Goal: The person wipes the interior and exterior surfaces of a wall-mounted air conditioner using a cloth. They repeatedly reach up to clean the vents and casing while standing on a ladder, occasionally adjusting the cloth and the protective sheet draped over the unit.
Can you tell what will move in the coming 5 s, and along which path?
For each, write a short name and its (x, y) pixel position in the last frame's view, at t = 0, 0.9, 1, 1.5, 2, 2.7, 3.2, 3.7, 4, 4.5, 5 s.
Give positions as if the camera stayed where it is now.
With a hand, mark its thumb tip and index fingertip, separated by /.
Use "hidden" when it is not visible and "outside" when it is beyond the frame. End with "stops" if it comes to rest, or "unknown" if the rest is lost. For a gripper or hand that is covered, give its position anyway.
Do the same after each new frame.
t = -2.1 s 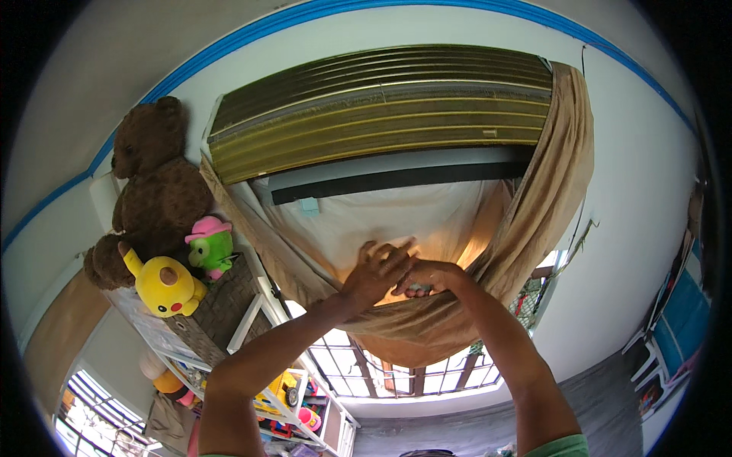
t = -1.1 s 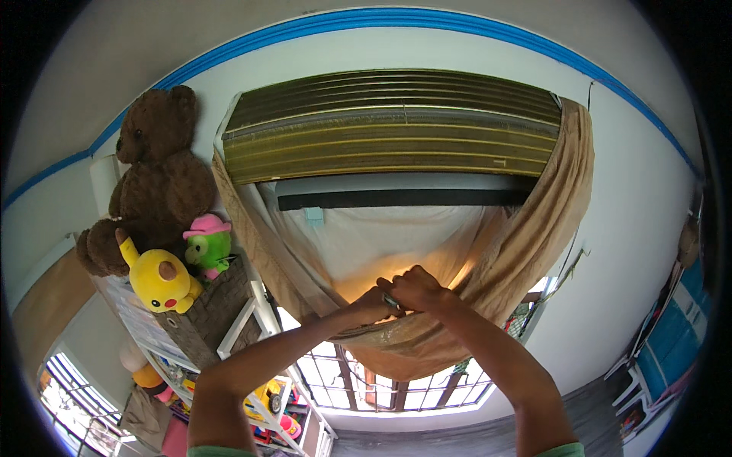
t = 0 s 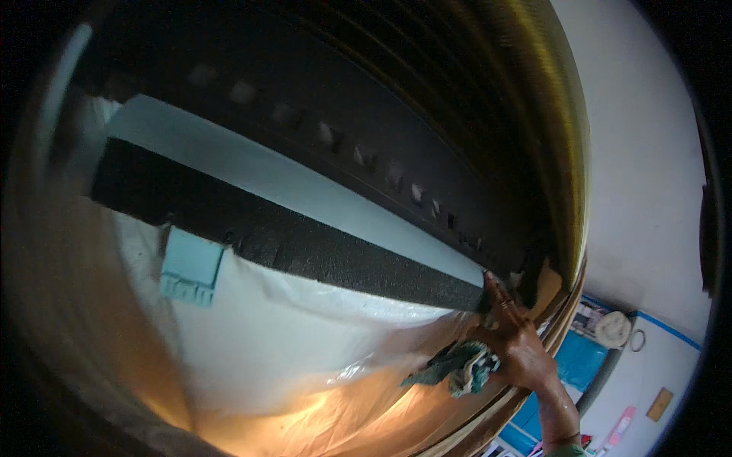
small green and white striped cloth: (460, 367) (467, 370) (466, 370) (449, 371) (446, 368) (551, 425) outside hidden hidden hidden outside
brown protective air conditioner cover: (332, 400) (332, 400) (332, 400) (332, 400) (332, 400) (306, 455) (258, 406) (258, 406) (258, 406) hidden hidden
left hand: outside (290, 433)/(290, 423) (289, 435)/(288, 425) (319, 446)/(310, 437) (359, 456)/(343, 453) outside outside unknown
right hand: (485, 371)/(471, 334) (492, 370)/(474, 336) (489, 367)/(474, 336) (474, 348)/(464, 336) (469, 338)/(476, 313) (525, 396)/(533, 379) unknown

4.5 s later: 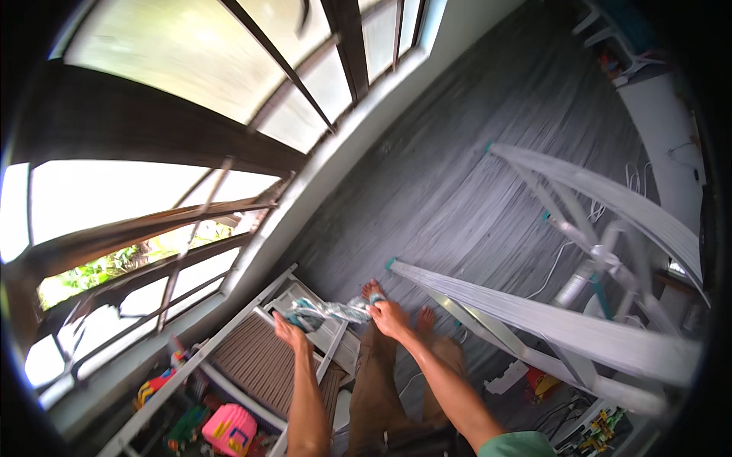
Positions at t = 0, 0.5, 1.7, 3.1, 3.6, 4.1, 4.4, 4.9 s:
small green and white striped cloth: (335, 310) (343, 263) (381, 181) (404, 166) (422, 172) (384, 211) (440, 227) (361, 236)
left hand: (273, 312)/(287, 319) (329, 255)/(304, 254) (296, 194)/(297, 184) (291, 205)/(289, 196) (290, 200)/(288, 193) (295, 196)/(292, 189) (297, 194)/(295, 187) (305, 195)/(301, 186)
right hand: (366, 306)/(380, 312) (376, 306)/(379, 297) (409, 216)/(401, 206) (377, 163)/(375, 147) (426, 196)/(417, 182) (380, 228)/(375, 213) (443, 236)/(448, 230) (356, 253)/(354, 247)

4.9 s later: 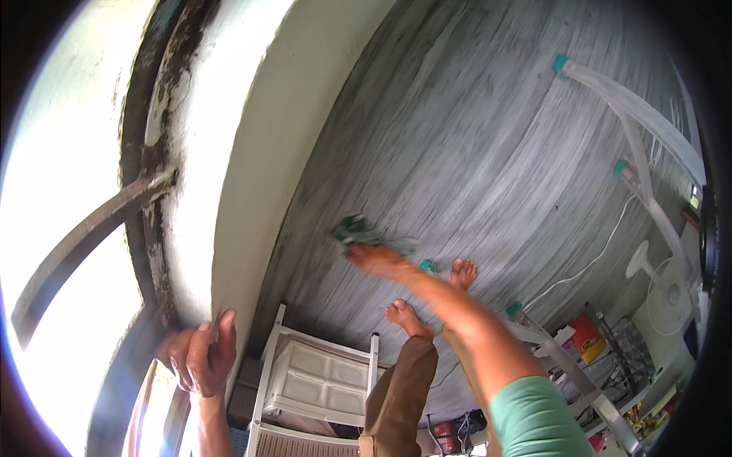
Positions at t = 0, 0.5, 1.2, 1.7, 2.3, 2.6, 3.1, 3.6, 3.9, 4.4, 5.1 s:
small green and white striped cloth: (363, 234) (312, 329) outside hidden hidden hidden hidden hidden hidden hidden hidden
left hand: (227, 313)/(203, 325) (234, 285)/(204, 295) outside unknown
right hand: (363, 264)/(356, 255) (322, 346)/(319, 329) outside unknown

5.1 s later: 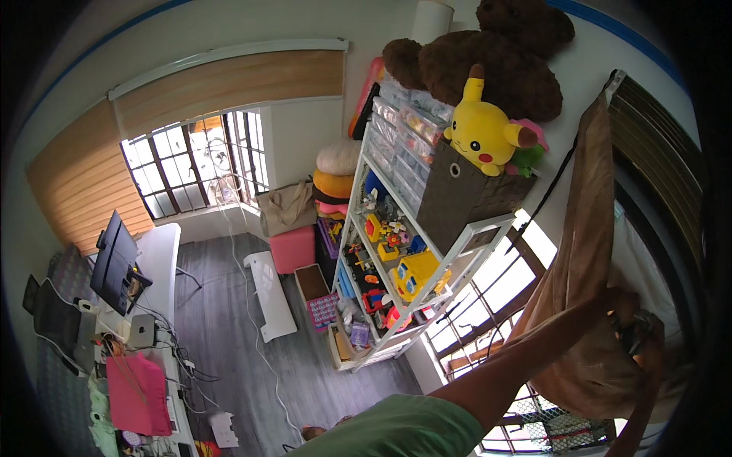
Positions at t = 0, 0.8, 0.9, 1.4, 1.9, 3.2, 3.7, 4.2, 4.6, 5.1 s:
small green and white striped cloth: (633, 334) (639, 299) (637, 300) (635, 319) (629, 324) (601, 325) (596, 345) (600, 331) (604, 319) (598, 329)
left hand: (622, 330)/(626, 317) (641, 264)/(644, 270) (634, 271)/(631, 274) (619, 332)/(628, 314) (634, 296)/(633, 304) (577, 339)/(583, 321) (588, 317)/(606, 314) (581, 337)/(581, 331) (574, 326)/(602, 299) (585, 331)/(591, 320)
right hand: (631, 333)/(638, 322) (624, 305)/(619, 300) (619, 315)/(617, 309) (621, 321)/(635, 316) (628, 313)/(622, 306) (601, 326)/(605, 315) (583, 331)/(584, 335) (592, 323)/(593, 319) (586, 333)/(592, 322) (581, 339)/(585, 337)

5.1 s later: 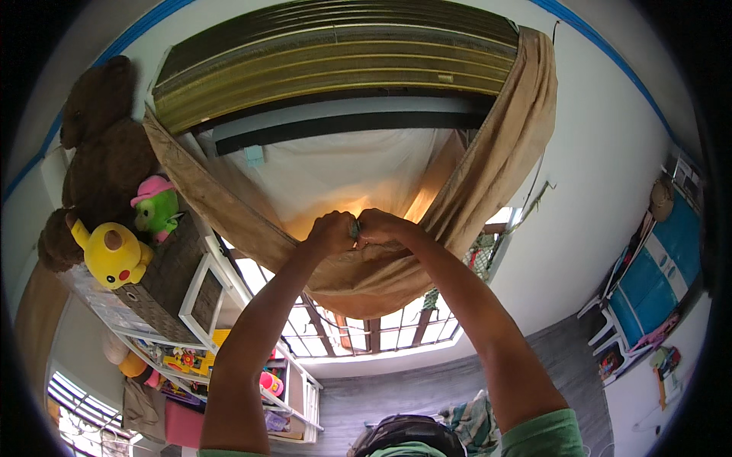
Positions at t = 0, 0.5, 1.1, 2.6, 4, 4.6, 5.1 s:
small green and white striped cloth: (355, 231) (346, 234) (360, 186) (482, 420) stops
brown protective air conditioner cover: (364, 268) (364, 268) (364, 268) (364, 268) (364, 268) (406, 227) (391, 217)
left hand: (355, 238)/(349, 226) (346, 247)/(340, 243) (354, 237)/(337, 223) (380, 230)/(372, 212) (344, 196)/(338, 165) (300, 271)/(278, 244) (279, 234)/(284, 230)
right hand: (359, 248)/(362, 240) (353, 239)/(357, 231) (388, 205)/(385, 195) (478, 326)/(487, 311) (429, 206)/(423, 172) (554, 208)/(579, 185) (541, 126)/(572, 129)

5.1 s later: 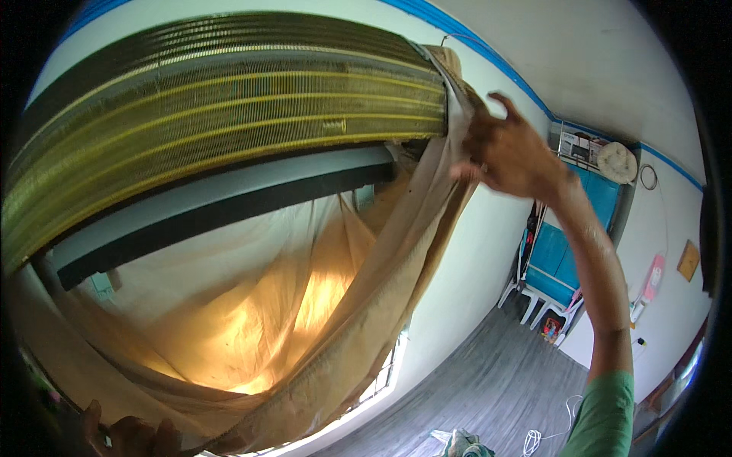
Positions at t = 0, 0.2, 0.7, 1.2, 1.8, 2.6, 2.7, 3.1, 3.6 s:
brown protective air conditioner cover: (297, 366) (289, 343) (283, 364) (285, 368) (278, 364) (278, 364) (278, 364) hidden hidden
left hand: (166, 428)/(169, 422) (168, 417)/(171, 414) outside (204, 453)/(177, 426) (257, 436)/(209, 402) outside outside outside outside
right hand: (458, 165)/(490, 158) (509, 89)/(523, 89) (462, 188)/(467, 172) (431, 274)/(455, 246) (473, 438)/(499, 420) outside outside outside outside

